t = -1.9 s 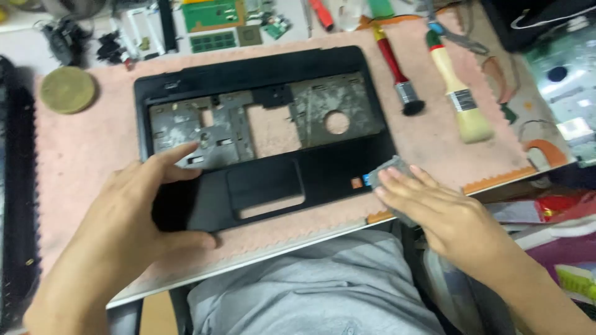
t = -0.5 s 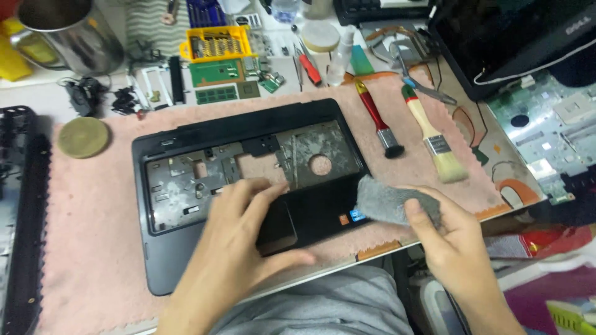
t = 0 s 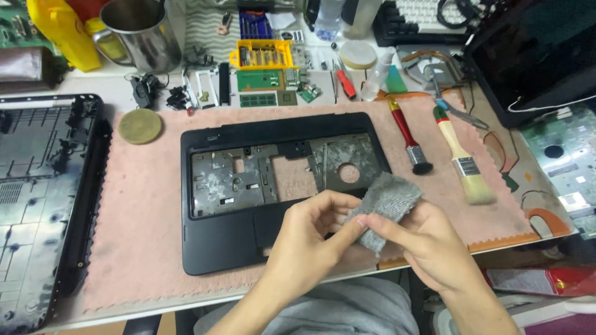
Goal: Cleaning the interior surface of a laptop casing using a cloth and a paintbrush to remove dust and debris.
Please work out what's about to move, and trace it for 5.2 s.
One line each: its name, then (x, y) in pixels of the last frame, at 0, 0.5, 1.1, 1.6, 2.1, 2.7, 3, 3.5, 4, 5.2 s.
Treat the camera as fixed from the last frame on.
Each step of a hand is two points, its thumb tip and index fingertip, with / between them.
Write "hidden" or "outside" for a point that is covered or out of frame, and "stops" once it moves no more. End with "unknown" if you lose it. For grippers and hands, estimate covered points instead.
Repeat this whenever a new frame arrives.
gray cleaning cloth: (383, 210) (333, 197) (398, 190) (321, 217) (313, 233) (378, 218) (299, 243) (410, 192) (369, 109) (360, 115)
left hand: (366, 219)/(363, 210) (323, 259)/(302, 212) (315, 253)/(297, 216) (317, 254)/(294, 220) (314, 257)/(289, 193) (316, 261)/(289, 188) (313, 264)/(287, 187) (322, 263)/(299, 193) (320, 261)/(296, 193) (332, 225)/(320, 187)
right hand: (369, 218)/(361, 203) (321, 198)/(332, 191) (407, 193)/(406, 178) (339, 223)/(329, 208) (338, 243)/(331, 229) (388, 236)/(387, 216) (323, 258)/(311, 238) (403, 196)/(411, 193) (378, 110)/(379, 108) (364, 117)/(368, 99)

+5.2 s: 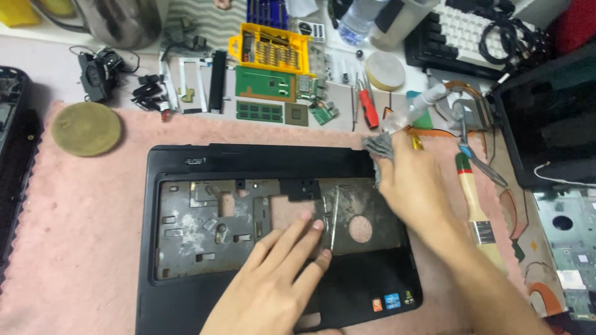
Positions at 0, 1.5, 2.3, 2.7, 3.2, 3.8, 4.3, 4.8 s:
gray cleaning cloth: (378, 154) (135, 163) (344, 151) (396, 158) (300, 162) (153, 163) (175, 189) (186, 210)
left hand: (342, 319)/(327, 252) (320, 294)/(333, 249) outside/(326, 257) (347, 334)/(328, 259) (315, 278)/(325, 257) (324, 289)/(327, 259) (337, 279)/(337, 275) (339, 291)/(353, 274)
right hand: (382, 159)/(391, 136) (173, 168)/(159, 156) (343, 151)/(355, 148) (396, 158)/(406, 161) (317, 167)/(316, 154) (166, 157)/(147, 142) (209, 186)/(184, 174) (227, 203)/(205, 195)

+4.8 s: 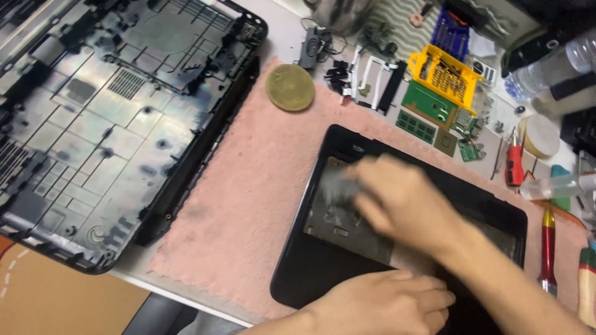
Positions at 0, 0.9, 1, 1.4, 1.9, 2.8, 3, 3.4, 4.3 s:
gray cleaning cloth: (339, 186) (381, 197) (386, 190) (450, 210) (484, 283) (248, 144) stops
wooden paintbrush with green-tipped handle: (588, 307) (588, 307) (588, 307) (588, 307) (588, 307) (588, 307) (588, 307) (591, 327) (437, 164)
left hand: (425, 323)/(442, 314) (417, 330)/(448, 312) outside/(450, 313) outside/(454, 318) outside/(482, 304) (250, 160)/(245, 124) (318, 199)/(321, 161) (314, 192)/(316, 150) (306, 190)/(288, 132)
right hand: (361, 195)/(348, 180) (402, 206)/(390, 184) (405, 196)/(395, 183) (464, 221)/(463, 203) (491, 273)/(473, 257) (585, 307)/(589, 285) (565, 308)/(589, 303) (568, 299)/(577, 320) (396, 160)/(387, 152)

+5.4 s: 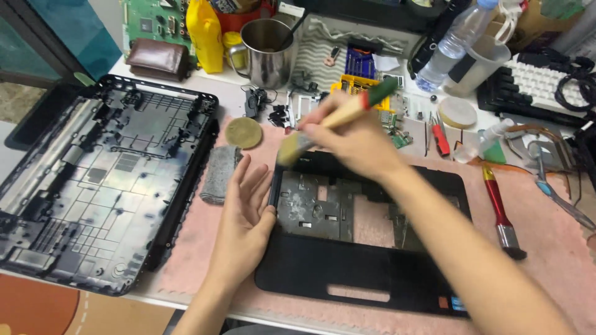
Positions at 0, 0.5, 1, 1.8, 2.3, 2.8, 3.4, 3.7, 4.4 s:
wooden paintbrush with green-tipped handle: (337, 117) (392, 111) (382, 130) (429, 119) (465, 119) (334, 139) (562, 155) (483, 131) (562, 162)
left hand: (269, 210)/(249, 158) (268, 211)/(247, 158) (267, 210)/(246, 158) (267, 208)/(246, 159) (283, 205)/(271, 167) (271, 204)/(249, 161) (277, 200)/(284, 162) (299, 170)/(294, 126) (296, 176)/(305, 164)
right hand: (303, 128)/(311, 126) (370, 122)/(375, 119) (365, 144)/(374, 144) (416, 138)/(419, 132) (452, 123)/(461, 119) (305, 151)/(303, 146) (524, 164)/(536, 167) (421, 144)/(420, 139) (517, 172)/(527, 171)

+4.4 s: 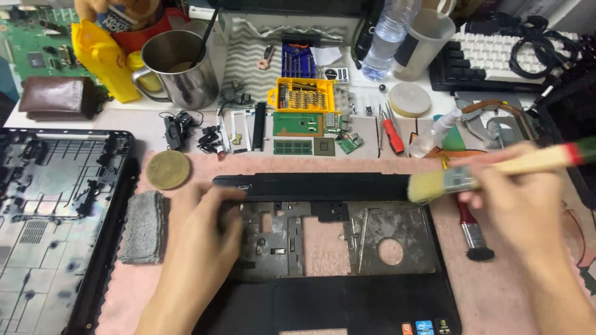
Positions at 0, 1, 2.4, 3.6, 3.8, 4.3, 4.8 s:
wooden paintbrush with green-tipped handle: (508, 168) (513, 183) (534, 180) (261, 189) (320, 180) (430, 168) (288, 183)
left hand: (232, 213)/(241, 196) (305, 148)/(291, 164) (345, 86)/(335, 81) (211, 249)/(180, 196) (210, 246)/(181, 195) (207, 243)/(177, 194) (205, 245)/(175, 193)
right hand: (473, 165)/(482, 164) (485, 174)/(499, 174) (497, 164)/(504, 164) (235, 215)/(247, 216) (307, 219)/(316, 204) (418, 199)/(431, 197) (252, 213)/(259, 195)

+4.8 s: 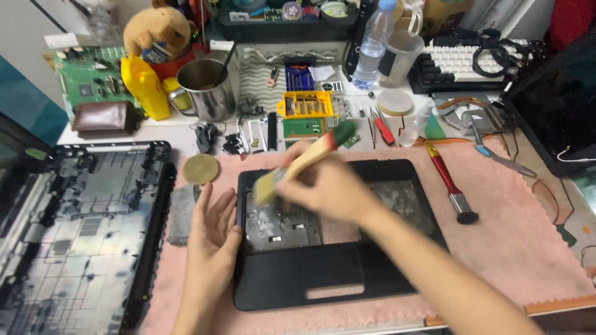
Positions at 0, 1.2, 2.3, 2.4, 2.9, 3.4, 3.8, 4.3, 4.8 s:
wooden paintbrush with green-tipped handle: (304, 162) (288, 192) (346, 194) (359, 192) (388, 184) (401, 178) (414, 166) (416, 165) (399, 176)
left hand: (236, 227)/(210, 185) (238, 232)/(212, 184) (238, 224)/(221, 187) stops
right hand: (277, 187)/(281, 174) (262, 225)/(261, 205) (322, 206)/(331, 224) (326, 200)/(331, 205) (356, 196)/(362, 198) (383, 179)/(388, 197) (386, 173)/(380, 180) (388, 172)/(381, 181) (364, 183)/(372, 211)

